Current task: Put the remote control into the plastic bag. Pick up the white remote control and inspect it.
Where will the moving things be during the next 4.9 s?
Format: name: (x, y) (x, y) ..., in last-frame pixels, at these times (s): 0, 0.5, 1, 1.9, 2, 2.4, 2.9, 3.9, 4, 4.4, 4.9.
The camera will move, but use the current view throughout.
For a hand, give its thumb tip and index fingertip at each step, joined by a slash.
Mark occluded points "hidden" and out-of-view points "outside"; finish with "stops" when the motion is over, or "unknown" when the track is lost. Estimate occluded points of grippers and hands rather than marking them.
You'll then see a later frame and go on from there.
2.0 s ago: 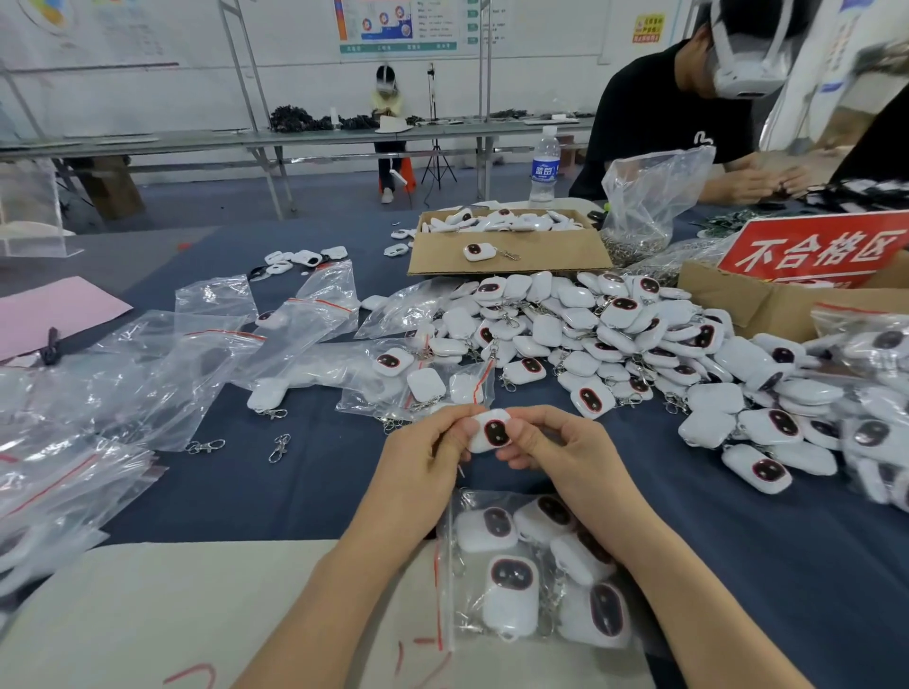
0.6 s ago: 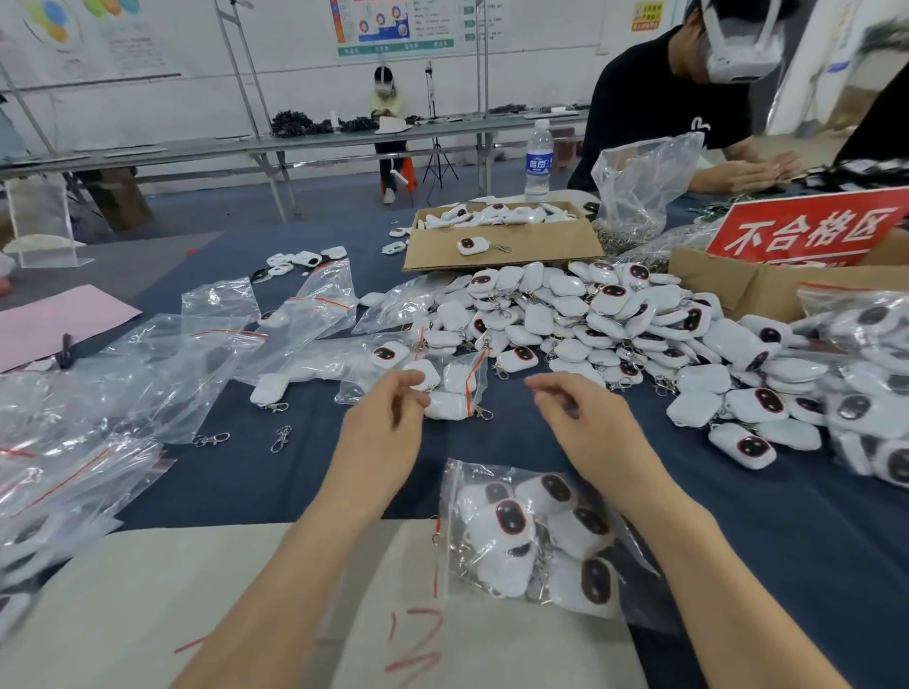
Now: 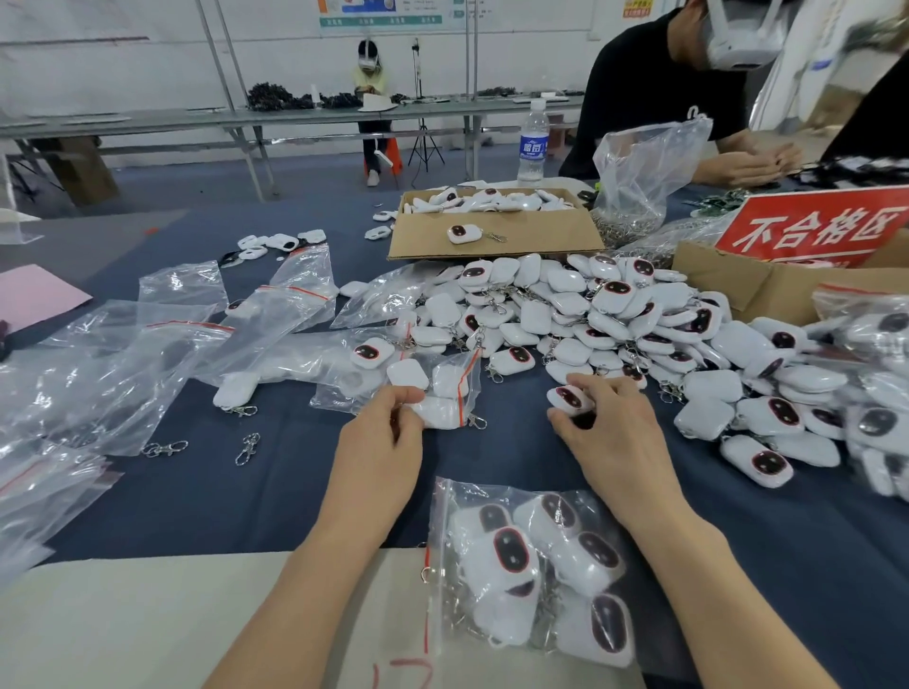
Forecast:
white keychain remote control: (571, 401) (557, 381) (466, 393) (471, 427) (471, 426) (473, 421) (476, 421) (476, 402) (477, 406) (483, 412) (480, 420)
left hand: (403, 410)/(426, 397) (496, 417)/(504, 382) (480, 399)/(477, 386) (462, 414)/(484, 410) (461, 415)/(483, 411) (465, 402)/(490, 399) (475, 405)/(499, 393) (475, 410)/(474, 390) (479, 409)/(485, 398) (486, 418)/(483, 410) (469, 423)/(479, 396)
right hand: (554, 409)/(566, 378) (556, 368)/(556, 358) (462, 411)/(476, 412) (478, 414)/(471, 416) (478, 415)/(471, 416) (481, 401)/(471, 408) (488, 401)/(477, 414) (492, 409)/(484, 389) (486, 411)/(481, 387) (494, 417)/(489, 407) (493, 429)/(480, 401)

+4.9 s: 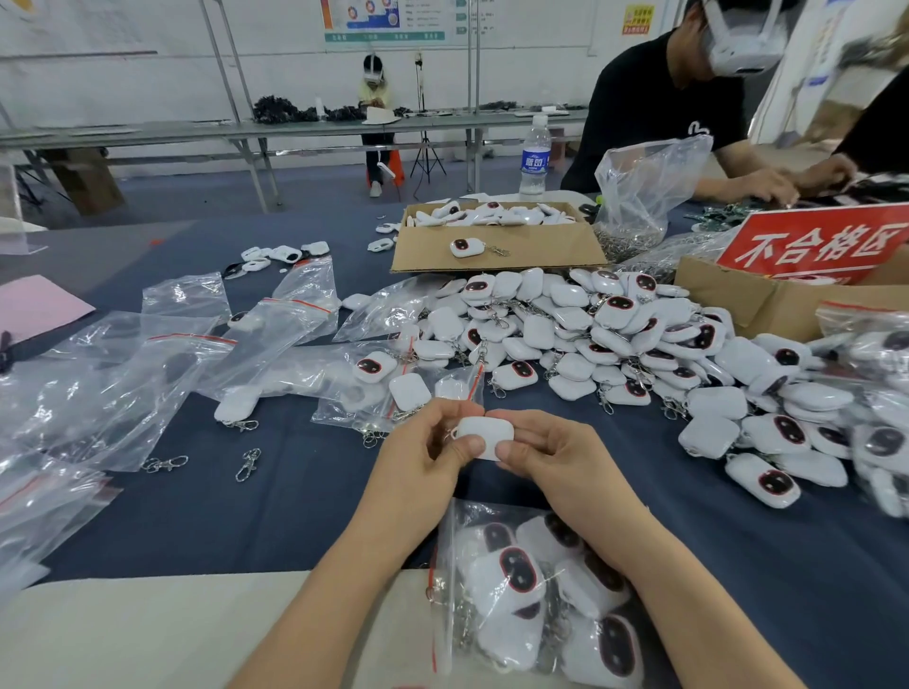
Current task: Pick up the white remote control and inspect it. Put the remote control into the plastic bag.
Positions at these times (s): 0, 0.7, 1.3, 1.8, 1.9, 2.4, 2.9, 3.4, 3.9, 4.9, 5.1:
white keychain remote control: (484, 436) (455, 423) (439, 525) (440, 522) (450, 522) (492, 538) stops
white keychain remote control: (571, 386) (571, 386) (571, 386) (571, 386) (571, 386) (571, 386) (573, 383) (578, 383) (481, 432) stops
left hand: (473, 439)/(483, 412) (435, 418)/(452, 398) (418, 512)/(427, 477) (426, 500)/(414, 498) (434, 496)/(420, 500) (396, 456)/(418, 446) (410, 422)/(426, 401) (415, 418)/(432, 397) (484, 424)/(495, 414) (488, 435)/(493, 428) (494, 448)/(494, 425)
right hand: (497, 446)/(485, 418) (508, 432)/(478, 411) (463, 483)/(455, 490) (457, 505)/(441, 486) (452, 505)/(441, 487) (479, 455)/(464, 447) (558, 387)/(593, 351) (585, 375)/(587, 341) (499, 410)/(488, 388) (494, 422)/(481, 408) (497, 422)/(480, 410)

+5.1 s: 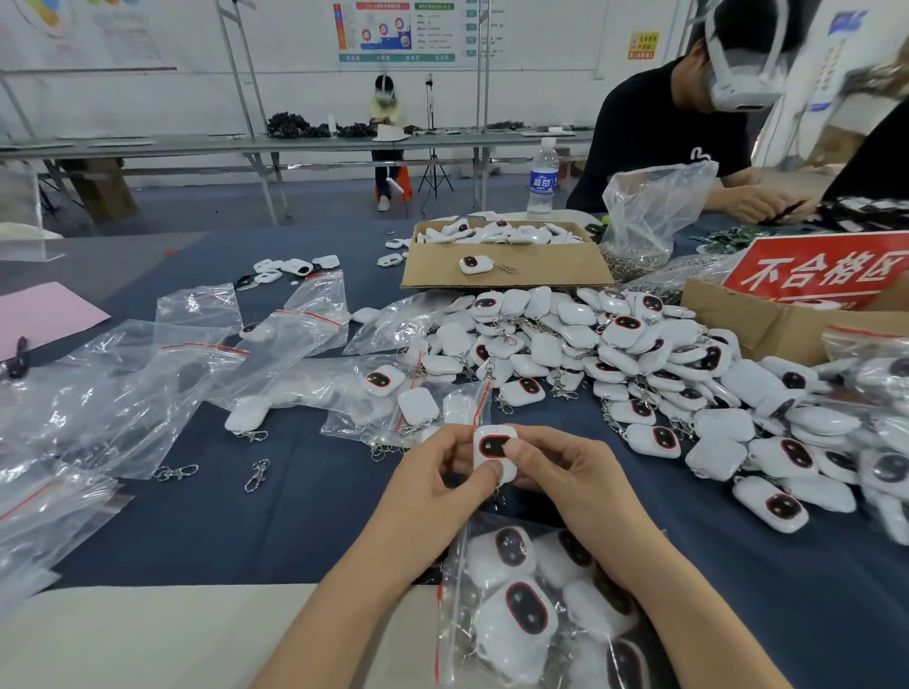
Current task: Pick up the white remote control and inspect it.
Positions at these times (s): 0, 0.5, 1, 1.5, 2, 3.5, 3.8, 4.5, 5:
white keychain remote control: (494, 453) (497, 448) (499, 451) (502, 456) (505, 458) (504, 453) (504, 454) (435, 543) (465, 561)
left hand: (503, 465)/(503, 442) (498, 458)/(501, 430) (505, 455)/(505, 445) (478, 447)/(493, 434) (482, 456)/(492, 444) (493, 456)/(503, 424) (478, 441)/(499, 426) (411, 531)/(432, 521) (443, 544)/(453, 545)
right hand: (507, 440)/(489, 427) (507, 442)/(491, 428) (510, 449)/(503, 444) (511, 463)/(493, 429) (510, 453)/(498, 427) (530, 446)/(517, 404) (531, 441)/(516, 413) (469, 495)/(460, 497) (482, 517)/(465, 527)

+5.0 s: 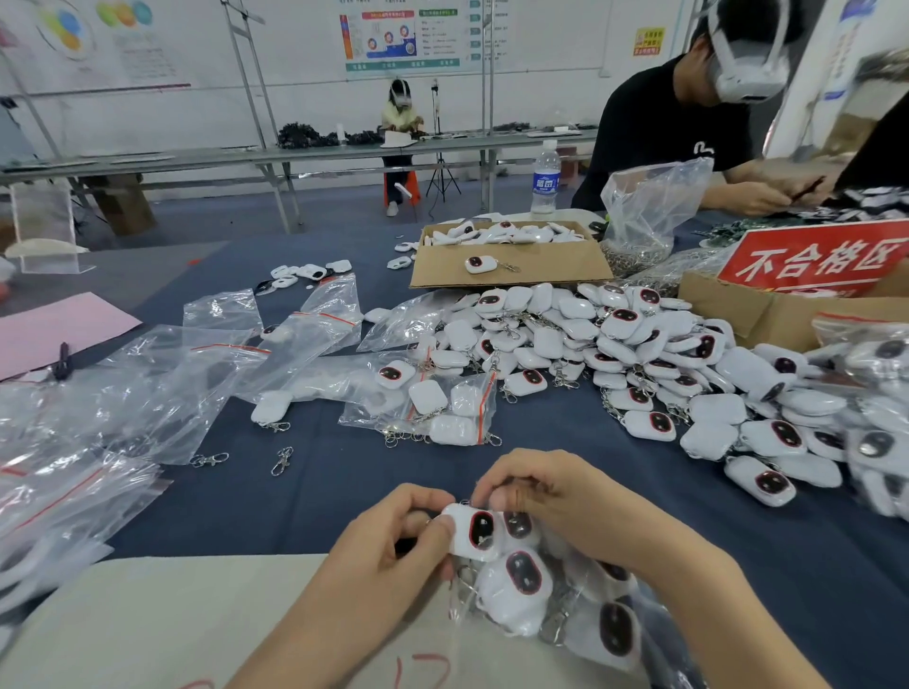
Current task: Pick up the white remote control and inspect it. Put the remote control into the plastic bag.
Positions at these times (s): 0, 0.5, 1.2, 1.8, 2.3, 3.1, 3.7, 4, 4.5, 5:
white keychain remote control: (472, 531) (504, 527) (570, 535) stops
white keychain remote control: (649, 425) (649, 425) (649, 425) (624, 426) (603, 424) (525, 421) (503, 427) (485, 419) (478, 415) (490, 424)
left hand: (451, 514)/(460, 515) (480, 520)/(503, 506) (412, 488)/(433, 447) (428, 430)/(432, 410) (431, 427)/(439, 406) (485, 399)/(506, 399) (499, 424)/(505, 421) (476, 411)/(486, 421) (470, 407)/(478, 421) (485, 417)/(494, 424)
right hand: (487, 493)/(470, 500) (489, 469)/(479, 496) (532, 408)/(513, 409) (614, 427)/(612, 409) (610, 390)/(590, 398) (527, 435)/(519, 420) (514, 422)/(502, 399) (499, 463)/(487, 441) (507, 507)/(489, 480) (520, 419)/(512, 412)

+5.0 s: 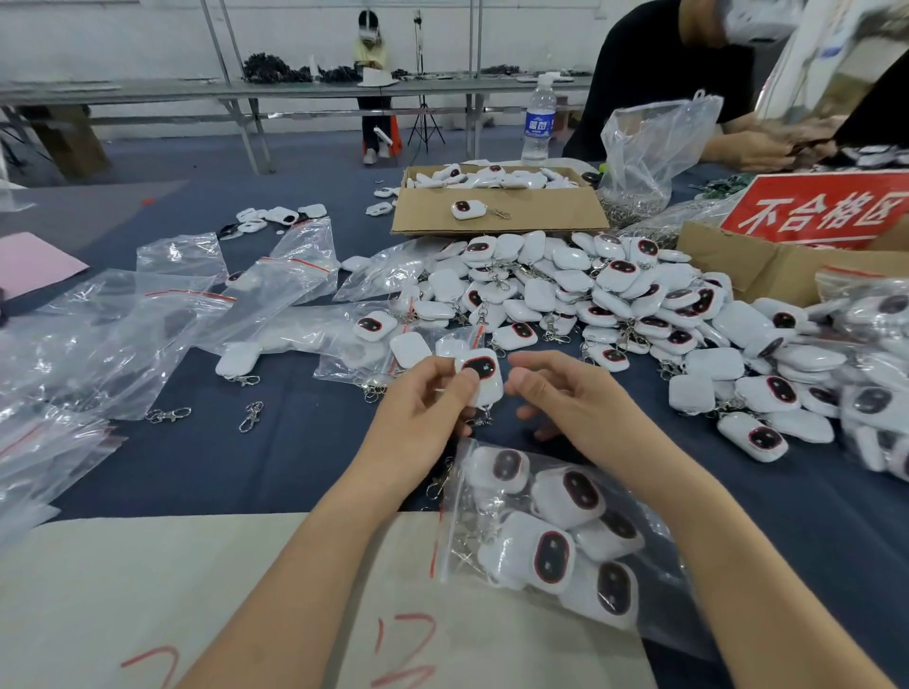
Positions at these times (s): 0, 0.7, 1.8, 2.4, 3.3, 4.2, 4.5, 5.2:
white keychain remote control: (479, 376) (487, 388) (486, 389) (481, 371) (490, 381) (429, 493) (456, 490) (488, 528)
left hand: (472, 369)/(482, 377) (485, 378)/(483, 390) (490, 396)/(489, 382) (467, 378)/(489, 348) (477, 385)/(492, 365) (424, 475)/(418, 459) (440, 466)/(422, 476) (412, 458)/(442, 447)
right hand: (511, 371)/(502, 365) (498, 374)/(487, 374) (498, 375)/(487, 372) (493, 376)/(489, 353) (509, 391)/(508, 361) (460, 435)/(466, 448) (453, 441)/(471, 456) (465, 418)/(475, 444)

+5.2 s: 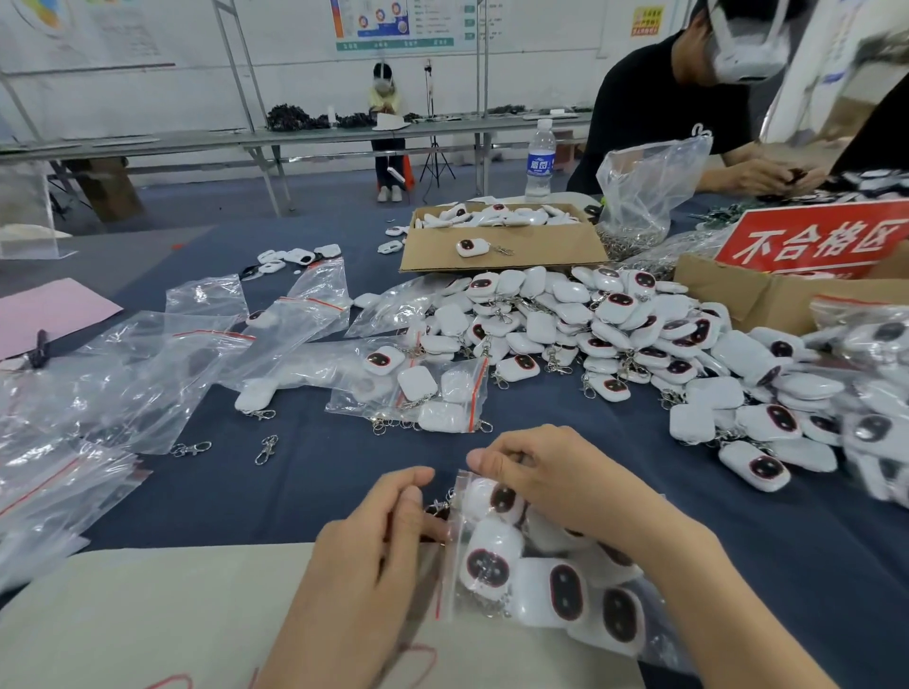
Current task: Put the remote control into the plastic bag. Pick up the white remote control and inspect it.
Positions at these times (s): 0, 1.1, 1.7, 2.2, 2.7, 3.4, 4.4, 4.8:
white keychain remote control: (608, 386) (596, 391) (494, 391) (483, 410) (482, 413) (480, 412) (479, 397) (486, 402)
clear zip bag of remotes: (561, 571) (549, 557) stops
left hand: (415, 491)/(444, 480) (373, 414)/(393, 401) (454, 378)/(472, 371) (477, 409)/(487, 403) (478, 411)/(483, 411) (488, 427)/(489, 404) (486, 405)/(489, 396) (494, 406)/(493, 399)
right hand: (467, 451)/(479, 476) (577, 400)/(585, 379) (500, 413)/(497, 358) (489, 404)/(478, 393) (493, 401)/(479, 393) (492, 400)/(480, 394) (495, 396)/(480, 384) (497, 397)/(489, 401)

